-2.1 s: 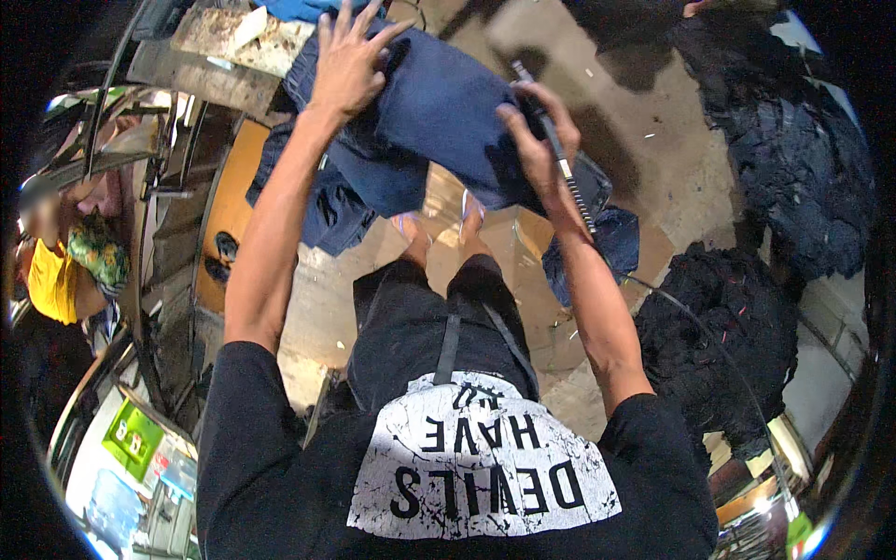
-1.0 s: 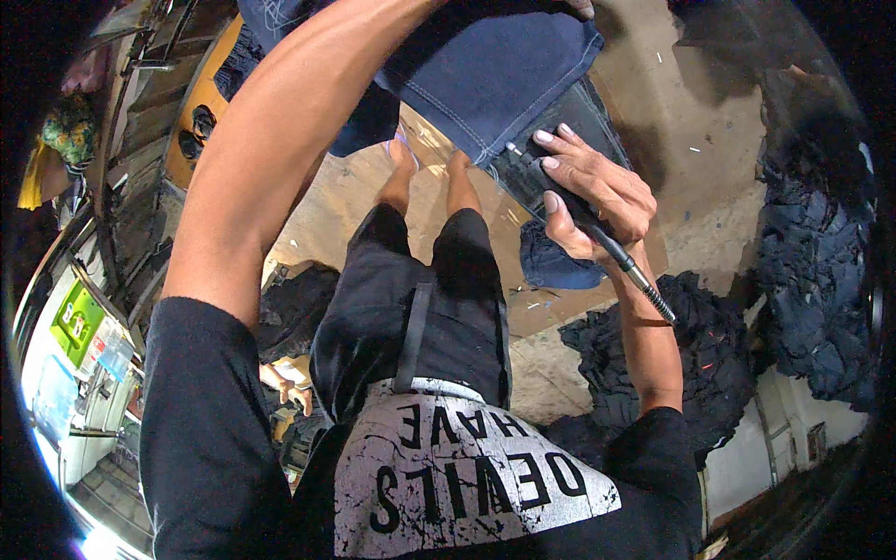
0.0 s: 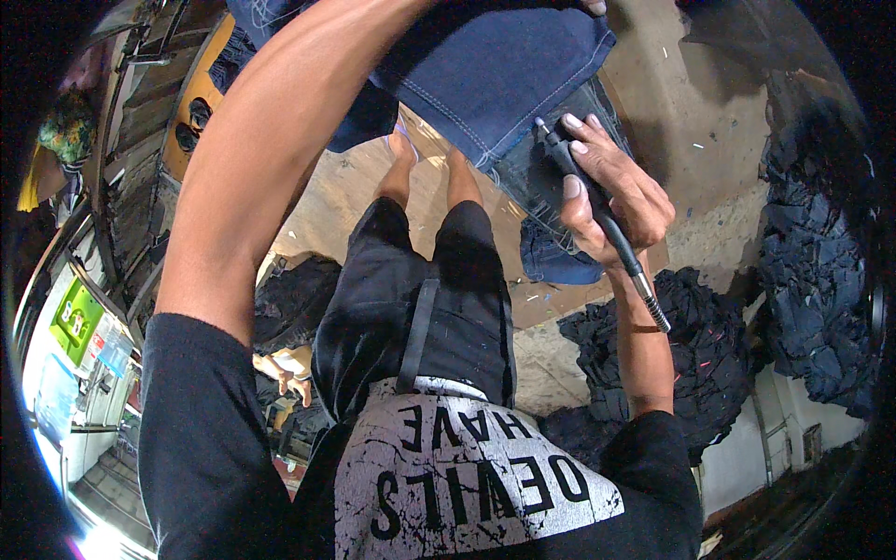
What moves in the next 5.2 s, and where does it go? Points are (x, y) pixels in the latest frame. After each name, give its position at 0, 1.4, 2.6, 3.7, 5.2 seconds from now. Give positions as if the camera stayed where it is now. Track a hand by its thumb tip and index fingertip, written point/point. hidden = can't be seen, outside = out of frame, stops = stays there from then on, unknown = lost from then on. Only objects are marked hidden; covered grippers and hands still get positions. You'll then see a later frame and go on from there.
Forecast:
dark blue denim shorts: (483, 70) (484, 65) (447, 72) (449, 79) (447, 87)
black rotary tool with flexible shaft: (591, 196) (618, 183) (564, 228) (586, 200) (570, 204)
left hand: outside outside (460, 156)/(454, 147) stops
right hand: (573, 170)/(576, 143) (606, 158)/(615, 136) (545, 199)/(546, 172) (576, 182)/(585, 157) (568, 190)/(570, 163)

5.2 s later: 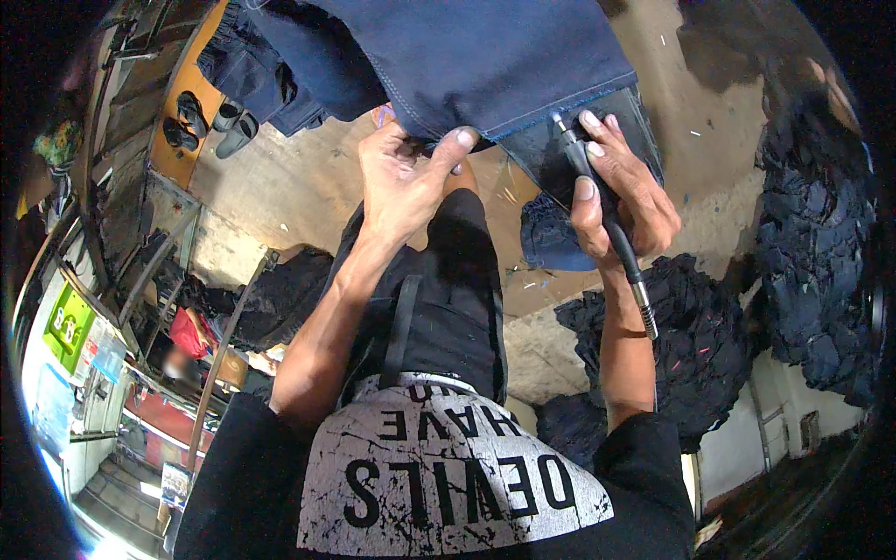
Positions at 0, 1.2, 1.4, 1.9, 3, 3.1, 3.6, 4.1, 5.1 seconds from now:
dark blue denim shorts: (462, 59) outside outside (662, 205) outside outside (552, 69) outside outside
black rotary tool with flexible shaft: (594, 185) (669, 211) (664, 186) (781, 256) (573, 120) (579, 115) outside outside (372, 27)
left hand: (472, 131)/(463, 122) outside outside (622, 69)/(597, 51) unknown
right hand: (591, 171)/(595, 141) (652, 140)/(677, 132) (641, 144)/(667, 134) (780, 222)/(792, 230) (509, 52)/(594, 53) (510, 30)/(592, 38) outside outside (365, 20)/outside

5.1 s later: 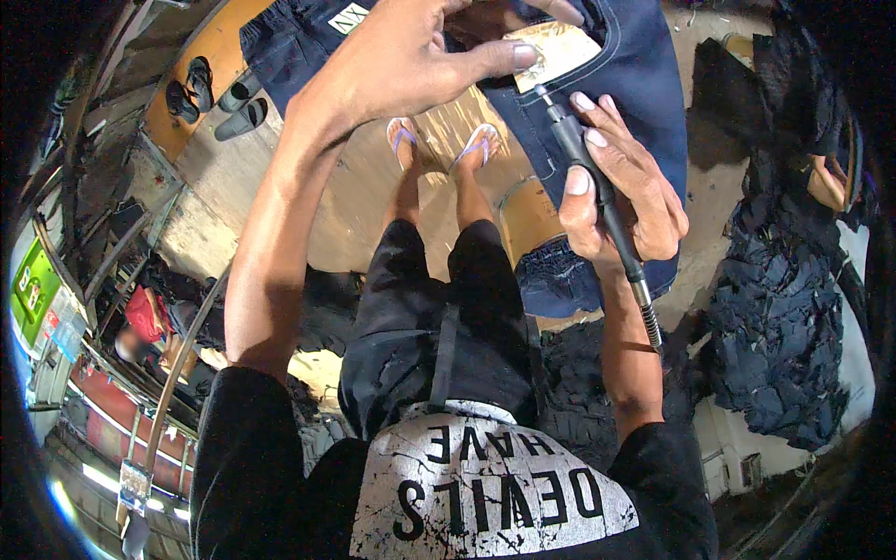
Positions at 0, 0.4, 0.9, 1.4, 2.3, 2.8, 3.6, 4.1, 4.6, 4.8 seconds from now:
dark blue denim shorts: (623, 77) (626, 83) (628, 84) (628, 82) (592, 141) (586, 138) (583, 137) (585, 134) (621, 102) (610, 101)
black rotary tool with flexible shaft: (591, 171) (582, 160) (583, 161) (583, 161) (627, 138) (622, 135) (618, 138) (620, 138) (680, 106) (658, 110)
small cream-colored card: (557, 53) (550, 50) (553, 51) (550, 52) (567, 37) (568, 40) (567, 40) (567, 39) (587, 15) (564, 21)
left hand: (547, 50)/(572, 19) (548, 58)/(577, 23) (537, 62)/(572, 24) (543, 62)/(578, 23) (573, 91)/(562, 33) (568, 92)/(567, 37) (568, 95)/(572, 36) (576, 93)/(573, 36) (600, 67)/(578, 2) (572, 78)/(556, 6)
right hand: (586, 159)/(596, 131) (575, 154)/(582, 128) (576, 154)/(583, 127) (581, 156)/(586, 124) (623, 134)/(630, 105) (618, 131)/(623, 102) (615, 131)/(624, 104) (629, 135)/(635, 106) (674, 100)/(682, 80) (654, 104)/(662, 79)

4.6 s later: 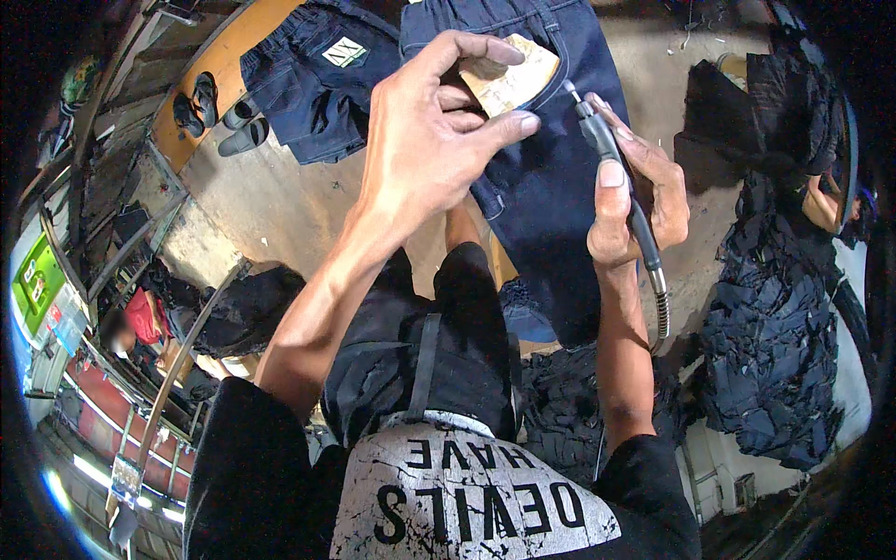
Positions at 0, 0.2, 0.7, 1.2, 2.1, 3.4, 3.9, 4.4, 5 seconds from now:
dark blue denim shorts: (546, 161) (536, 160) (516, 167) (522, 165) (507, 171) (507, 171) (521, 159) (515, 155) (513, 161)
black rotary tool with flexible shaft: (612, 157) (588, 164) (569, 155) (572, 154) (554, 183) (590, 166) (573, 151) (567, 147) (566, 156)
small cream-colored card: (512, 77) (490, 87) (481, 86) (486, 87) (488, 87) (481, 92) (485, 81) stops
left hand: (533, 124)/(513, 60) (506, 137)/(491, 66) (499, 139)/(486, 65) (501, 139)/(488, 65) (477, 92)/(487, 48) (469, 104)/(500, 50) (492, 139)/(478, 65) stops
right hand: (606, 151)/(617, 129) (584, 158)/(594, 131) (562, 150)/(574, 127) (564, 152)/(576, 128) (556, 192)/(577, 159) (594, 179)/(608, 142) (572, 154)/(585, 132) (572, 151)/(580, 127) (582, 165)/(589, 136)

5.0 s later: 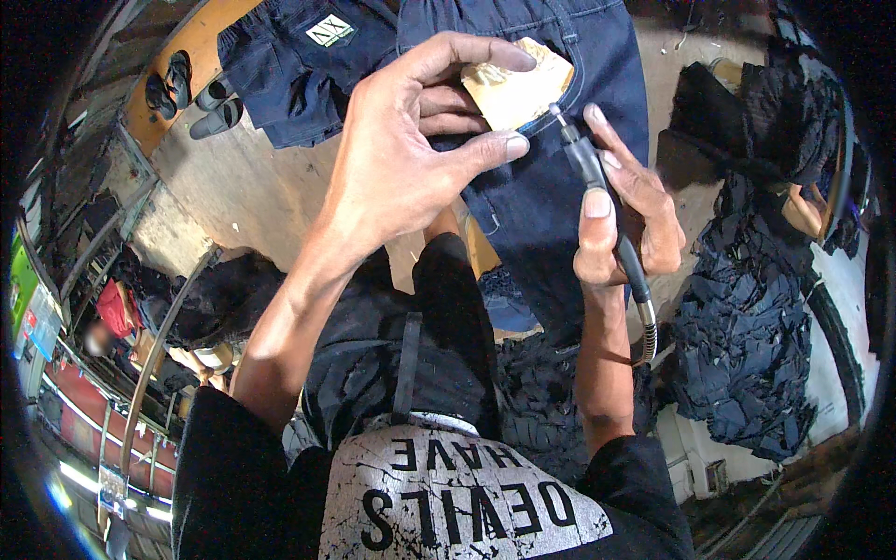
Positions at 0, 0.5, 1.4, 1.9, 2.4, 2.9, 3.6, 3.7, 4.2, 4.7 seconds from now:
dark blue denim shorts: (543, 179) (547, 119) (573, 168) (561, 207) (570, 235) (562, 246) (562, 253) (563, 254) (560, 249) (557, 235)
black rotary tool with flexible shaft: (594, 176) (640, 295) (619, 298) (624, 306) (616, 316) (566, 348) (563, 344) stops
right hand: (612, 190)/(619, 156) (645, 264)/(653, 249) (616, 257)/(640, 246) (621, 267)/(630, 240) (608, 309)/(621, 286) (565, 339)/(572, 328) (562, 337)/(571, 324) (564, 336)/(573, 323) (574, 336)/(584, 321) (568, 335)/(574, 323)

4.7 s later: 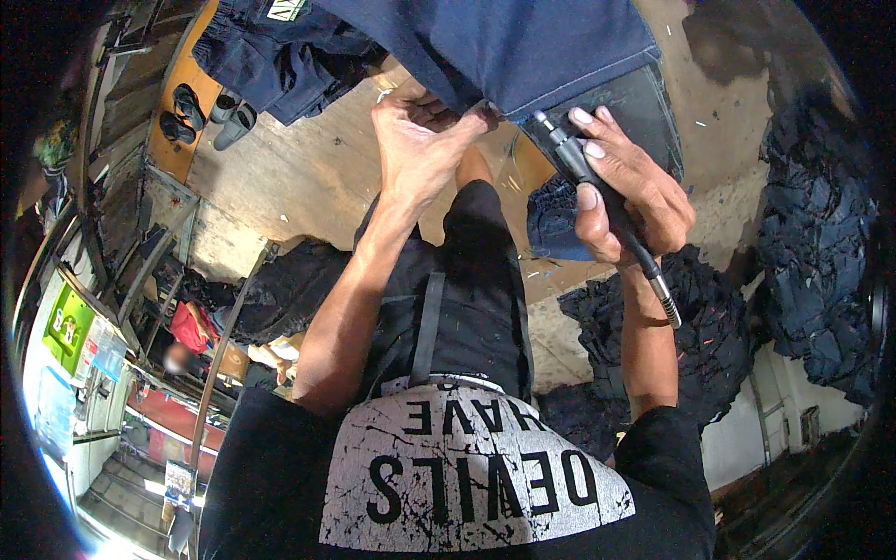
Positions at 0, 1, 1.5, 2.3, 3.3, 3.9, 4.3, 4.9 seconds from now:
dark blue denim shorts: (518, 42) (511, 41) (511, 40) (507, 40) (496, 41) (490, 28) outside (568, 24)
black rotary tool with flexible shaft: (591, 179) (588, 179) (598, 172) (610, 164) (640, 162) (644, 148) (674, 272) (718, 254)
left hand: (490, 108)/(476, 87) (484, 108)/(467, 93) (484, 104)/(468, 90) (482, 105)/(469, 89) (485, 112)/(469, 93) (481, 100)/(466, 83) (315, 15)/(315, 3) outside
right hand: (590, 170)/(590, 146) (578, 179)/(585, 144) (595, 168)/(601, 139) (614, 162)/(616, 128) (640, 163)/(649, 135) (638, 145)/(651, 122) (660, 222)/(662, 173) (726, 207)/(743, 206)

